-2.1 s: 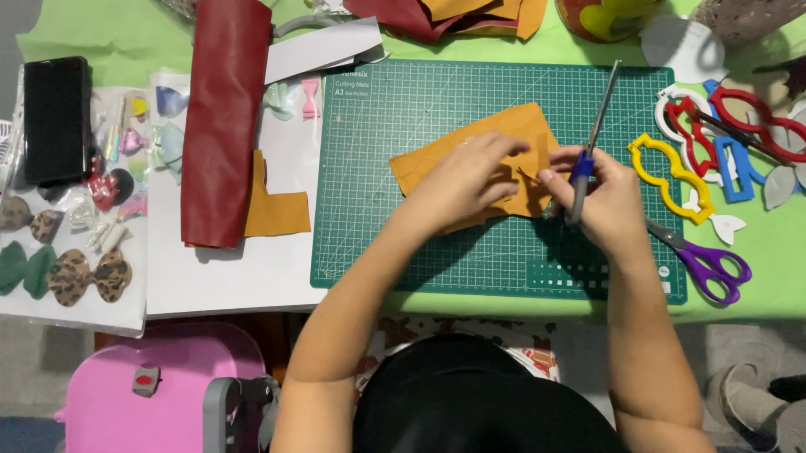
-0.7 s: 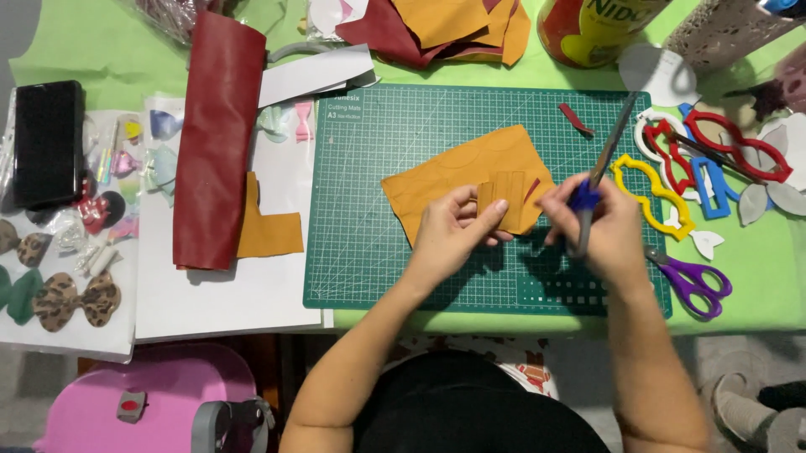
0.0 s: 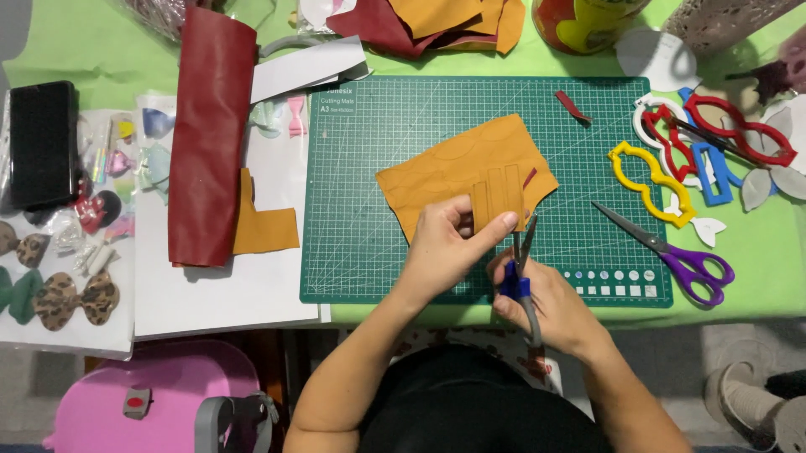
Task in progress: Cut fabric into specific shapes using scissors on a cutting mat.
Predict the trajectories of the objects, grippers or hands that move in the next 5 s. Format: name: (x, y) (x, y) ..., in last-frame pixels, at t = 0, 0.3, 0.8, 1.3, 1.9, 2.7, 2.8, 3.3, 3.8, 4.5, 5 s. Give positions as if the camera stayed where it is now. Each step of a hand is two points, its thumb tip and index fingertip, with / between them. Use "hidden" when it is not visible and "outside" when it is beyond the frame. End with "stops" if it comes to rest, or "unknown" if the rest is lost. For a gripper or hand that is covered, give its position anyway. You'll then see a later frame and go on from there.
blue and grey scissors: (519, 277) (525, 271) (526, 269) (528, 271) (529, 273) (531, 273) (531, 272) (531, 269) (532, 270) (536, 265) (537, 263)
small mustard leather piece with red back: (497, 199) (504, 201) (507, 201) (508, 202) (511, 207) (514, 214) (514, 214) (518, 221) (516, 223) (518, 235) (519, 237)
left hand: (530, 217)/(505, 237) (535, 223)/(507, 248) (532, 222)/(513, 249) (530, 223)/(508, 246) (529, 210)/(516, 229) (527, 218)/(521, 232) (534, 214)/(520, 227) (531, 217)/(525, 222) (534, 218)/(527, 216) (535, 222)/(530, 218) (533, 227)/(528, 223)
right hand: (489, 298)/(496, 277) (491, 293)/(500, 277) (492, 291)/(504, 280) (493, 284)/(510, 285) (493, 288)/(508, 283) (496, 283)/(511, 283) (494, 283)/(509, 282) (498, 285)/(514, 280) (498, 281)/(514, 285) (499, 276)/(520, 280) (501, 272)/(519, 279)

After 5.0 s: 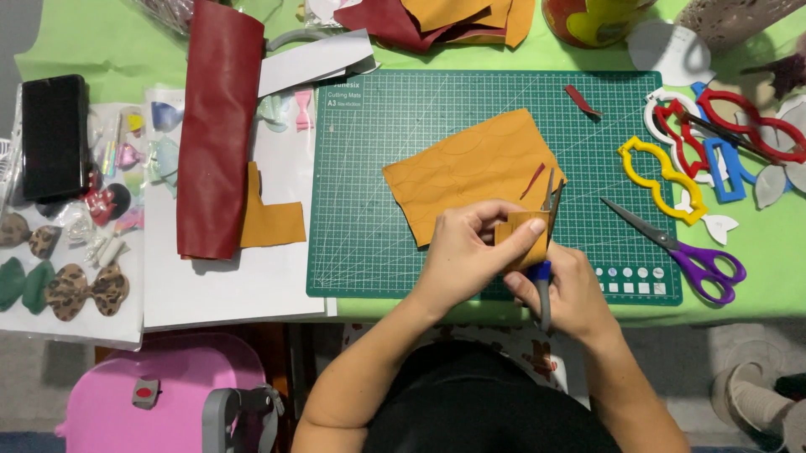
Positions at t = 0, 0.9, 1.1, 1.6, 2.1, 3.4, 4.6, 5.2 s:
blue and grey scissors: (542, 264) (576, 195) (589, 196) (597, 217) (530, 263) (532, 267) (535, 263) (538, 263)
small mustard leather piece with red back: (524, 238) (507, 212) (527, 183) (525, 166) (539, 176) (547, 190) (545, 196) (547, 202)
left hand: (538, 228)/(532, 224) (520, 234)/(508, 182) (514, 199)/(499, 174) (510, 196)/(510, 189) (518, 206)/(516, 201) (522, 225)/(520, 221) (526, 210)/(522, 205) (527, 214)/(524, 210)
right hand: (505, 273)/(523, 280) (526, 207)/(553, 205) (534, 209)/(564, 204) (548, 224)/(556, 234) (496, 288)/(511, 274) (496, 281)/(513, 284) (497, 277)/(514, 279) (498, 278)/(517, 276)

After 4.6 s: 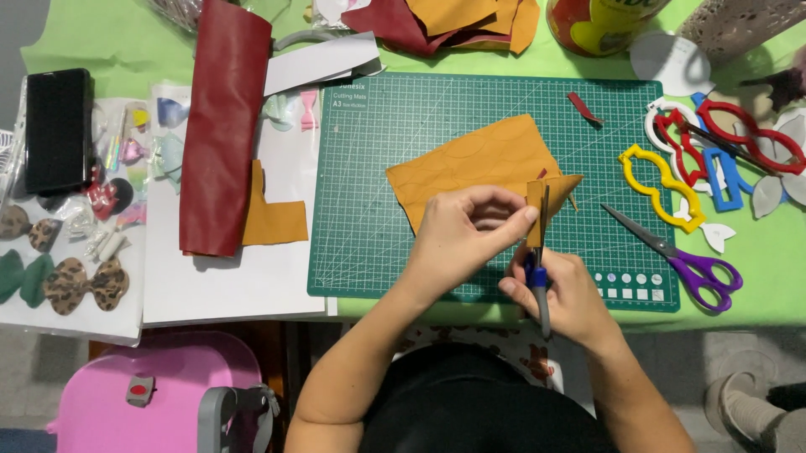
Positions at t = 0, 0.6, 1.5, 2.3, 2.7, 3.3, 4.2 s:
blue and grey scissors: (538, 268) (540, 268) (542, 267) (542, 265) (549, 252) (639, 153) (606, 224)
small mustard leather piece with red back: (550, 201) (552, 208) (553, 217) (553, 221) (523, 235) (523, 235) (544, 221)
narrow mustard and red leather strip: hidden hidden hidden hidden (506, 218) (597, 130) (572, 122)
left hand: (532, 215)/(528, 210) (532, 219)/(529, 215) (534, 221)/(532, 220) (534, 226)/(532, 227) (501, 216)/(501, 213) (505, 217)/(497, 190) (532, 247)/(525, 220)
right hand: (500, 281)/(516, 283) (501, 282)/(519, 281) (502, 284)/(521, 284) (505, 283)/(525, 285) (513, 280)/(525, 274) (601, 138)/(603, 139) (567, 231)/(572, 221)

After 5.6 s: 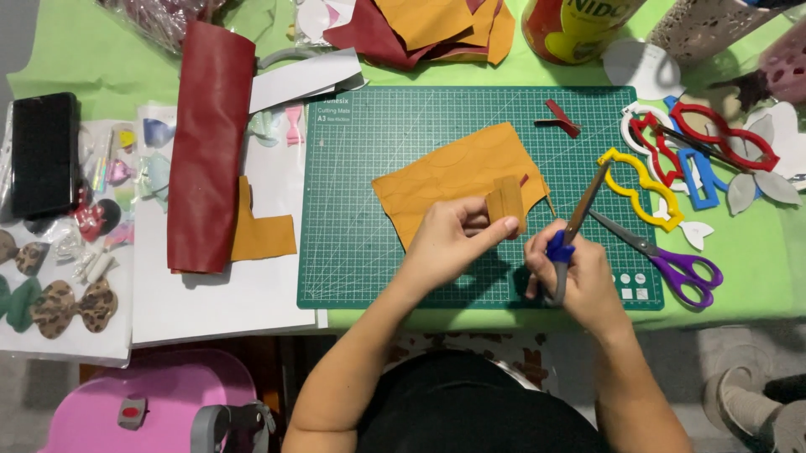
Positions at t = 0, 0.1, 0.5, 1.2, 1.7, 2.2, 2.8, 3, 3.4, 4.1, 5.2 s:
blue and grey scissors: (563, 244) (552, 265) (526, 277) (528, 274) (532, 276) (533, 273) (534, 272) (535, 272) (535, 271) (536, 273) (539, 266)
small mustard leather piece with red back: (506, 203) (502, 198) (513, 198) (516, 203) (519, 206) (524, 211) (521, 214) (523, 214) (525, 224) (523, 231) (526, 247)
left hand: (518, 224)/(516, 219) (519, 216)/(516, 215) (527, 215)/(512, 234) (526, 222)/(515, 235) (526, 227)/(520, 234) (522, 224)/(519, 221) (518, 228)/(516, 223) (520, 228)/(518, 221) (521, 224)/(517, 218) (523, 221)/(517, 212) (532, 226)/(530, 222)
right hand: (520, 257)/(527, 259) (513, 282)/(522, 275) (495, 297)/(503, 278) (495, 291)/(507, 283) (496, 287)/(513, 291) (496, 285)/(510, 280) (500, 286)/(515, 286) (500, 285)/(513, 287) stops

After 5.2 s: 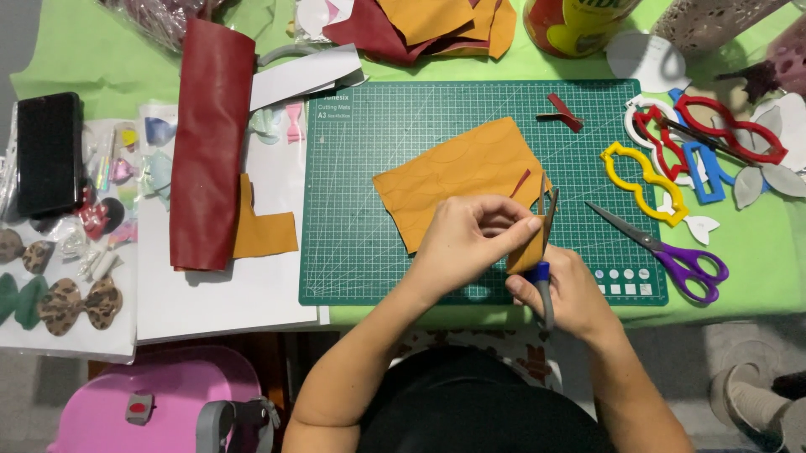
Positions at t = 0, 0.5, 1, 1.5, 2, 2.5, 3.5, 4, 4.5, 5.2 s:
blue and grey scissors: (542, 264) (559, 243) (562, 224) (578, 219) (541, 284) (536, 275) (541, 276) (540, 272) stops
small mustard leather piece with red back: (526, 245) (510, 233) (507, 234) (521, 201) (516, 191) (527, 202) (529, 206) (533, 212) (533, 213) (540, 218)
left hand: (533, 224)/(532, 220) (518, 216)/(518, 208) (521, 248)/(515, 188) (515, 224)/(510, 216) (509, 213)/(505, 213) (516, 225)/(511, 227) (519, 227)/(514, 229) (520, 225)/(514, 227) (521, 223)/(516, 222) (524, 221)/(520, 220)
right hand: (503, 277)/(520, 286) (523, 252)/(534, 263) (525, 244)/(526, 241) (534, 224)/(535, 218) (512, 304)/(523, 295) (505, 297)/(520, 289) (508, 296)/(525, 298) (504, 288)/(522, 289) stops

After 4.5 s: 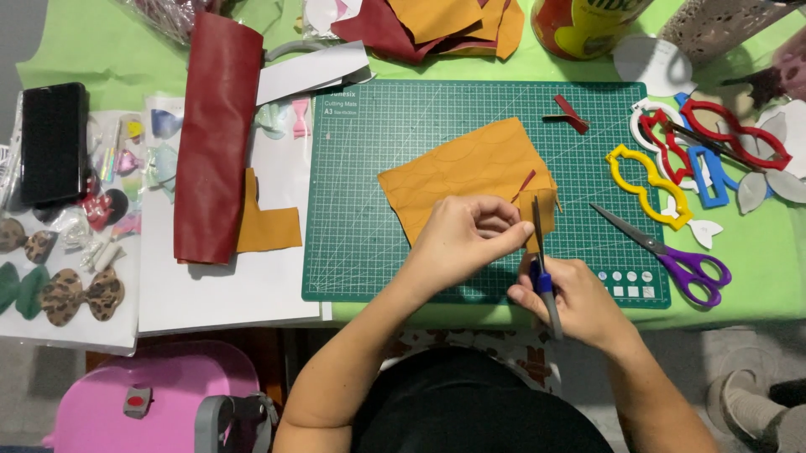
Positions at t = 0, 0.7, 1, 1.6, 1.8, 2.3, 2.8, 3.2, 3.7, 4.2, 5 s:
blue and grey scissors: (543, 274) (543, 271) (545, 272) (544, 268) (544, 268) (523, 260) (558, 223) (589, 107) (597, 226) (575, 224) (541, 269)
small mustard leather piece with red back: (538, 216) (544, 221) (546, 220) (545, 225) (545, 226) (531, 226) (527, 226) (525, 226) (543, 189) (529, 199) (537, 198)
narrow mustard and red leather strip: hidden hidden hidden hidden hidden (514, 242) (513, 214) (541, 176) (583, 120) stops
left hand: (525, 226)/(520, 225) (528, 224)/(525, 223) (529, 219)/(526, 216) (531, 228)/(527, 224) (529, 224)/(527, 221) (507, 224)/(506, 222) (507, 224)/(507, 201) (524, 217)/(521, 204) (538, 204)/(529, 200) (529, 217)/(524, 214) (531, 218)/(526, 214)
right hand: (509, 290)/(525, 295) (509, 288)/(524, 292) (510, 286)/(528, 294) (510, 283)/(529, 292) (509, 284)/(534, 293) (492, 278)/(516, 295) (517, 235)/(527, 222) (580, 108)/(597, 100) (557, 230)/(564, 219) (537, 226)/(540, 223) (508, 290)/(520, 278)

